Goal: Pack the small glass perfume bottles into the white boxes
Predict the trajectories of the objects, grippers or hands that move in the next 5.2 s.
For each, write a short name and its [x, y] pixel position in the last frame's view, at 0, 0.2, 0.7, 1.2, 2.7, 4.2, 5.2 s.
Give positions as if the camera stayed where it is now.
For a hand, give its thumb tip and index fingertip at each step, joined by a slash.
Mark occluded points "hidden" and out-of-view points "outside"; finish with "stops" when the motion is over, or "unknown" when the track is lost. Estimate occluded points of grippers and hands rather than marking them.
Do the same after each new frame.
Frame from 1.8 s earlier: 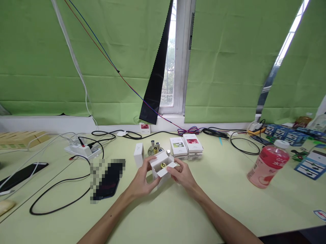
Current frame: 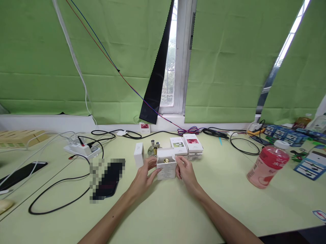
right hand: [175, 156]/[174, 163] [176, 157]/[173, 162] [175, 156]/[174, 163] [175, 157]/[175, 164] [173, 162]/[170, 156] [173, 162]/[174, 155] [171, 166]/[168, 158]

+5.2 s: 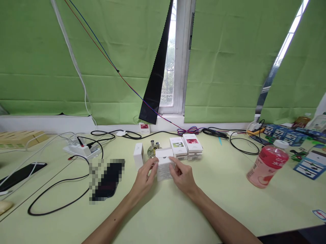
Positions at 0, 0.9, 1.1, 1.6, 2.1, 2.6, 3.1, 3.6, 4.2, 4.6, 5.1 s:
left hand: [157, 165]/[160, 163] [157, 165]/[160, 162] [157, 165]/[160, 163] [158, 164]/[160, 163] [158, 164]/[160, 164] [157, 165]/[159, 160] [157, 165]/[154, 156] [157, 164]/[154, 158] [156, 166]/[162, 162] stops

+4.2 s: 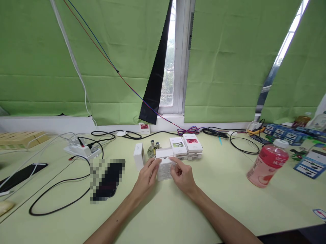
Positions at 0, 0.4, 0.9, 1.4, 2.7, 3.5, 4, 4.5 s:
left hand: [157, 166]/[162, 162] [157, 166]/[162, 163] [157, 165]/[163, 162] [162, 164]/[167, 159] [162, 165]/[165, 157] [158, 163]/[154, 159] [157, 164]/[157, 160] [158, 164]/[160, 163]
right hand: [173, 167]/[169, 159] [173, 168]/[169, 160] [172, 168]/[168, 160] [172, 168]/[168, 159] [170, 170]/[166, 160] [179, 158]/[178, 152] [174, 161]/[173, 155] [174, 161]/[170, 156]

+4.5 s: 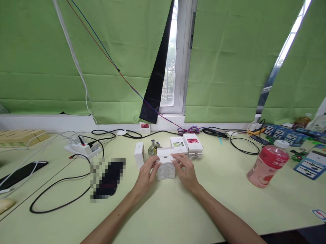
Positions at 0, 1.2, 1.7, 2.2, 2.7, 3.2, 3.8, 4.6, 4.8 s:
left hand: [159, 163]/[161, 162] [159, 160]/[159, 161] [158, 159]/[156, 158] [158, 158]/[157, 152] [159, 160]/[159, 157] [157, 161]/[161, 159] [160, 162]/[165, 158] stops

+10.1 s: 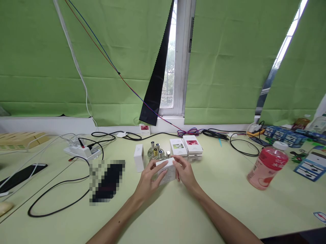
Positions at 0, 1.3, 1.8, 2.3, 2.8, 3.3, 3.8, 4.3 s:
white perfume box: [167, 169] [150, 173] [148, 171] [151, 172] [152, 171] [152, 173] [147, 170] [145, 167]
left hand: [164, 171]/[167, 162] [153, 167]/[152, 164] [151, 164]/[151, 161] [155, 167]/[157, 162] [154, 174]/[157, 161] [156, 171]/[151, 160] [150, 162]/[142, 163] [147, 159]/[141, 158]
right hand: [173, 160]/[171, 158] [171, 162]/[169, 162] [170, 162]/[168, 163] [170, 163]/[167, 164] stops

